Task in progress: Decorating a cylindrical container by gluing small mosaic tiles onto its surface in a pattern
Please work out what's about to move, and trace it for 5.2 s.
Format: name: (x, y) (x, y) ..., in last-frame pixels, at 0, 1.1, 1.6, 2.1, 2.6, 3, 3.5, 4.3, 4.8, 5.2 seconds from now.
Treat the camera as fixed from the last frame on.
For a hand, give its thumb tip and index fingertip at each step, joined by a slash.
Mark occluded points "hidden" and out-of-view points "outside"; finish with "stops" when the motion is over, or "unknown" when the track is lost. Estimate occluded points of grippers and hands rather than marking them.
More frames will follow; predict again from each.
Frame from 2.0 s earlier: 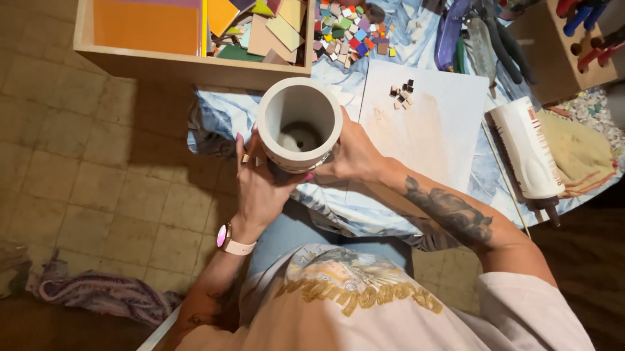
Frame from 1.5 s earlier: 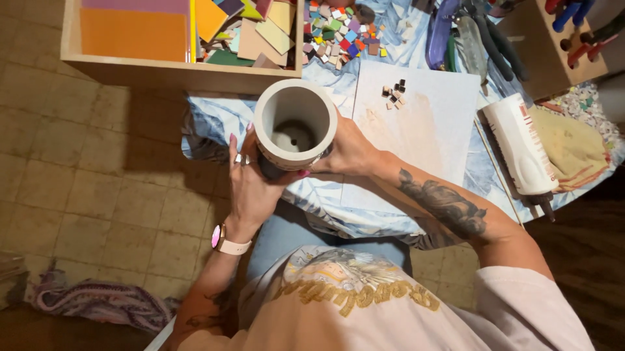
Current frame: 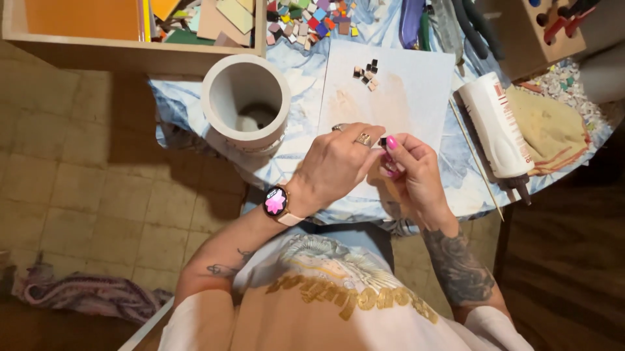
small black mosaic tile: (383, 142) (379, 160) (374, 161) (376, 164) hidden hidden hidden hidden (410, 185) (402, 181)
left hand: (381, 150)/(381, 134) (377, 165)/(365, 164) (373, 165)/(371, 160) (372, 164)/(377, 159) (370, 195)/(363, 178) (367, 224)/(369, 184) (365, 230)/(369, 185) (392, 199)/(393, 165) (401, 195)/(411, 181) (397, 191)/(401, 180)
right hand: (390, 142)/(386, 150) (386, 155)/(379, 170) (377, 153)/(378, 175) (380, 157)/(382, 178) (386, 160)/(387, 170) (390, 161)/(398, 168) (398, 173)/(405, 180) (421, 186)/(419, 192) (415, 182)/(410, 195) (411, 175)/(401, 189)

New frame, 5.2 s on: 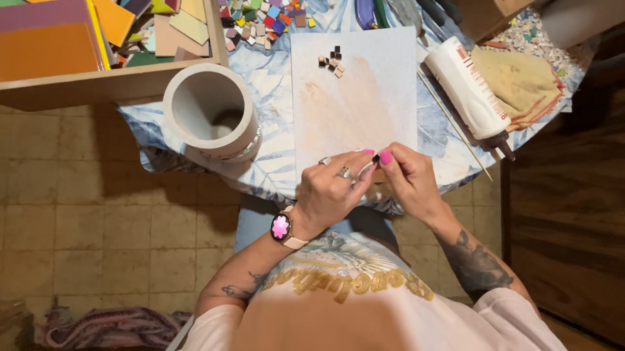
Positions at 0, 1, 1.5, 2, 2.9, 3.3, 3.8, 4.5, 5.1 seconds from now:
small black mosaic tile: (376, 159) hidden hidden hidden hidden (369, 150) (368, 160) (357, 162) (355, 166)
left hand: (372, 169)/(373, 157) (368, 184)/(360, 155) (355, 201)/(350, 164) (357, 207)/(350, 164) (357, 208)/(350, 164) (369, 170)/(364, 140) (360, 170)/(362, 160) (355, 168)/(355, 159) (353, 171)/(352, 166)
right hand: (383, 151)/(378, 167) (377, 152)/(381, 155) (302, 85)/(315, 90) (327, 108)/(335, 113) (355, 138)/(363, 141) (371, 143)/(368, 163) (372, 156)/(369, 179) (365, 154)/(363, 175) (357, 160)/(363, 177)

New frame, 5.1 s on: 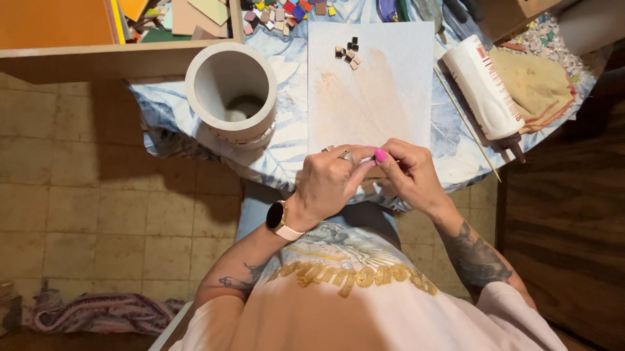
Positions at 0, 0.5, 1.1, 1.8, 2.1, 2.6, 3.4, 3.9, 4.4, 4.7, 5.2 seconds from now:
small black mosaic tile: (373, 158) hidden hidden hidden hidden hidden hidden (387, 159) (380, 159) (380, 159) hidden
left hand: (372, 163)/(371, 157) (368, 191)/(363, 156) (372, 201)/(363, 156) (368, 205)/(364, 157) (369, 203)/(362, 155) (365, 205)/(363, 157) (390, 177)/(397, 145) (381, 171)/(387, 155) (379, 166)/(382, 156) (377, 166)/(379, 157) (369, 185)/(363, 154)
right hand: (375, 152)/(379, 170) (389, 154)/(400, 157) (390, 157)/(399, 158) (389, 154)/(400, 155) (329, 81)/(341, 88) (334, 87)/(345, 91) (392, 155)/(387, 171) (393, 150)/(387, 166) (384, 155)/(382, 175) (384, 154)/(381, 176) (393, 155)/(403, 157)

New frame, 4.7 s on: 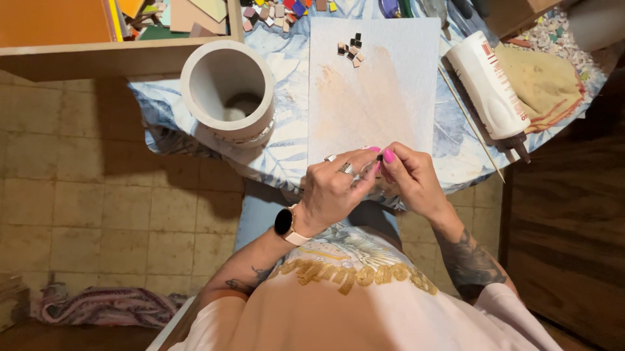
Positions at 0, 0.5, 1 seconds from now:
left hand: (377, 165)/(378, 156) (369, 184)/(364, 153) (369, 193)/(362, 150)
right hand: (384, 153)/(381, 175) (395, 153)/(405, 155) (369, 121)/(377, 126)

